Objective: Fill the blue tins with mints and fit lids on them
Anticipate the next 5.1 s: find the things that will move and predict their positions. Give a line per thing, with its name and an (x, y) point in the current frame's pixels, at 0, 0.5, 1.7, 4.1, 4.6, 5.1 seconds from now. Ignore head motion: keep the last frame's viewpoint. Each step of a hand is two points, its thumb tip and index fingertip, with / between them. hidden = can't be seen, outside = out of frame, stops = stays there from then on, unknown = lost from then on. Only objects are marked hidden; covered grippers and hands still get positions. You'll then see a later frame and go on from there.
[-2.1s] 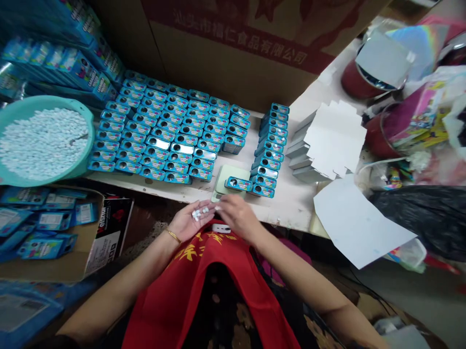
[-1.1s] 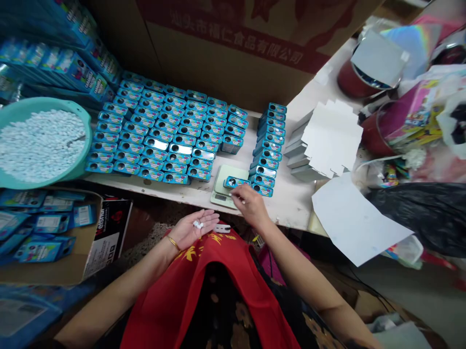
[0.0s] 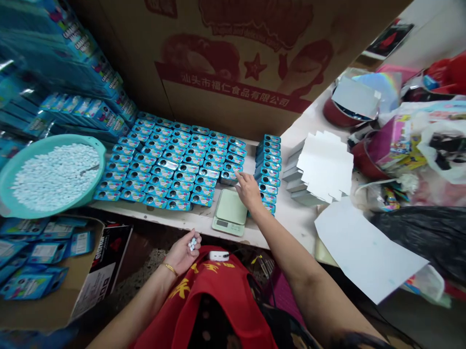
blue mint tin: (267, 207) (259, 217) (238, 209) stops
handful of white mints: (193, 244) hidden hidden hidden (193, 226) (206, 237)
left hand: (195, 232)/(197, 236) (222, 212)/(224, 206) (206, 239)/(212, 241) (53, 180)/(53, 188) (193, 214)/(197, 213) (209, 229)/(212, 227)
right hand: (238, 185)/(235, 175) (264, 223)/(263, 225) (209, 256)/(204, 254) (239, 257)/(235, 252) (199, 241)/(196, 229) (211, 247)/(205, 247)

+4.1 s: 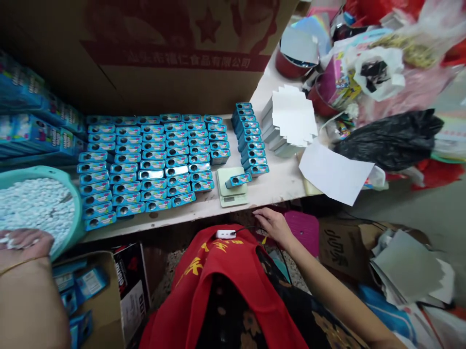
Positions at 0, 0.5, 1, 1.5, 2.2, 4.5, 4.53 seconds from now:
handful of white mints: hidden (207, 210) (223, 214) (221, 214) (226, 227) hidden hidden
left hand: (19, 231)/(27, 239) (202, 200)/(206, 197) (222, 207)/(224, 204) (218, 207)/(220, 204) (224, 216)/(227, 216) (227, 192)/(224, 190) (227, 191)/(224, 190)
right hand: (257, 216)/(252, 215) (221, 217)/(214, 209) (231, 220)/(226, 222) (241, 182)/(236, 183) (250, 220)/(244, 223) (258, 174)/(254, 162) (257, 172)/(253, 160)

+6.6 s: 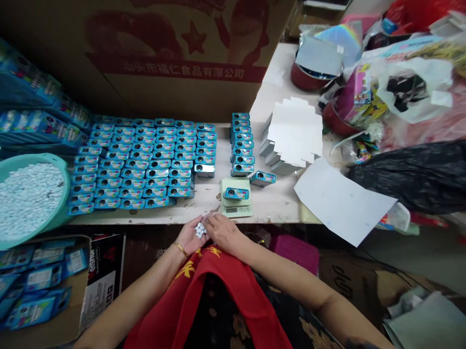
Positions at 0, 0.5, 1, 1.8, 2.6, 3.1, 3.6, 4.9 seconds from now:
blue mint tin: (237, 194) (237, 194) (237, 194) (223, 195) (237, 192) (238, 194) (238, 194) (230, 198)
handful of white mints: (200, 230) (201, 233) (202, 214) (210, 204) (211, 199) (198, 221) (197, 223) (209, 202)
left hand: (204, 216)/(212, 213) (207, 222)/(211, 222) (204, 205)/(208, 204) (214, 193)/(219, 192) (212, 190)/(215, 190) (198, 213)/(201, 211) (196, 215)/(201, 213) (210, 192)/(212, 193)
right hand: (207, 231)/(202, 224) (210, 234)/(206, 231) (243, 198)/(244, 186) (221, 213)/(210, 208) (244, 196)/(242, 187) (260, 204)/(264, 188) (272, 198)/(273, 189) (238, 203)/(234, 192)

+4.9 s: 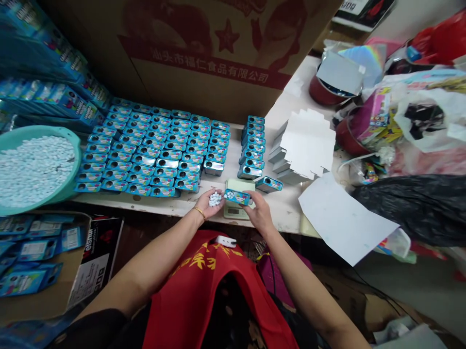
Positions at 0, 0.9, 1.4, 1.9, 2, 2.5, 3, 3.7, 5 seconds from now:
blue mint tin: (237, 198) (246, 195) (246, 195) (233, 200) (234, 199) (240, 199) (247, 193) stops
handful of white mints: (215, 199) (194, 216) (201, 216) (213, 199) (215, 200) (217, 201) (199, 208) (192, 212) (211, 211)
left hand: (217, 189)/(219, 190) (195, 209)/(199, 205) (203, 209)/(207, 206) (215, 192)/(219, 190) (217, 191)/(221, 190) (219, 192)/(223, 192) (201, 200)/(205, 198) (193, 204)/(198, 202) (214, 205)/(220, 201)
right hand: (244, 204)/(242, 193) (280, 209)/(283, 200) (263, 206)/(268, 193) (240, 208)/(236, 195) (241, 208)/(234, 196) (248, 207)/(245, 195) (255, 203)/(264, 188) (267, 200)/(272, 190) (269, 197)/(265, 195)

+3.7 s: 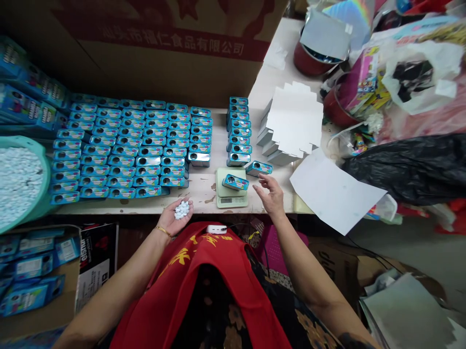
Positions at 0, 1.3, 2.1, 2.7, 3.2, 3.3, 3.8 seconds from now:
blue mint tin: (236, 182) (236, 182) (235, 182) (192, 169) (196, 168) stops
blue mint tin: (259, 169) (259, 169) (259, 169) (259, 169) (257, 169) (257, 172) (234, 187)
handful of white mints: (182, 209) (200, 205) (201, 222) (174, 224) (182, 220) (184, 221) (189, 219)
left hand: (182, 201)/(186, 198) (203, 199)/(209, 194) (205, 214)/(211, 213) (177, 214)/(182, 212) (185, 212)/(189, 210) (188, 210)/(192, 208) (192, 210)/(196, 206)
right hand: (255, 186)/(259, 175) (257, 184)/(252, 182) (234, 200)/(234, 187) (197, 176)/(193, 165) (262, 172)/(263, 162) (257, 176)/(258, 165) (252, 191)/(252, 180)

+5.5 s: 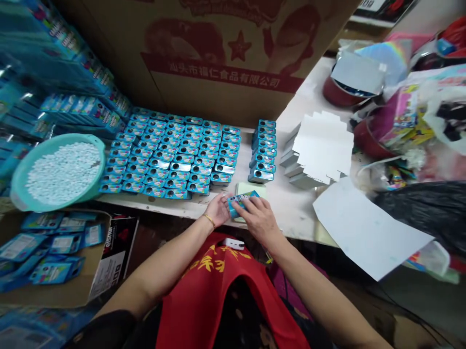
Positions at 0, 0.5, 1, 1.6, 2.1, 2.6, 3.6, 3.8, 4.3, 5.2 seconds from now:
blue mint tin: (242, 203) (241, 203) (253, 201) (258, 201) (258, 201) (258, 201) (247, 208) (250, 206) (259, 198) (260, 198)
handful of white mints: hidden hidden (228, 203) (209, 221) (213, 224) (212, 222) (228, 206) (228, 206) (217, 215) (203, 223)
left hand: (225, 194)/(233, 195) (233, 196)/(238, 200) (230, 195)/(234, 195) (213, 215)/(217, 211) (217, 225)/(221, 215) (216, 217)/(221, 213) (231, 198)/(234, 198) (231, 199)/(234, 198) (219, 209)/(223, 206) (205, 218)/(208, 214)
right hand: (246, 214)/(235, 204) (237, 220)/(225, 212) (260, 207)/(261, 198) (284, 221)/(286, 210) (293, 214)/(290, 208) (268, 215)/(274, 201) (256, 217)/(248, 202) (259, 213)/(257, 201) (264, 209)/(272, 194) (271, 209)/(274, 198)

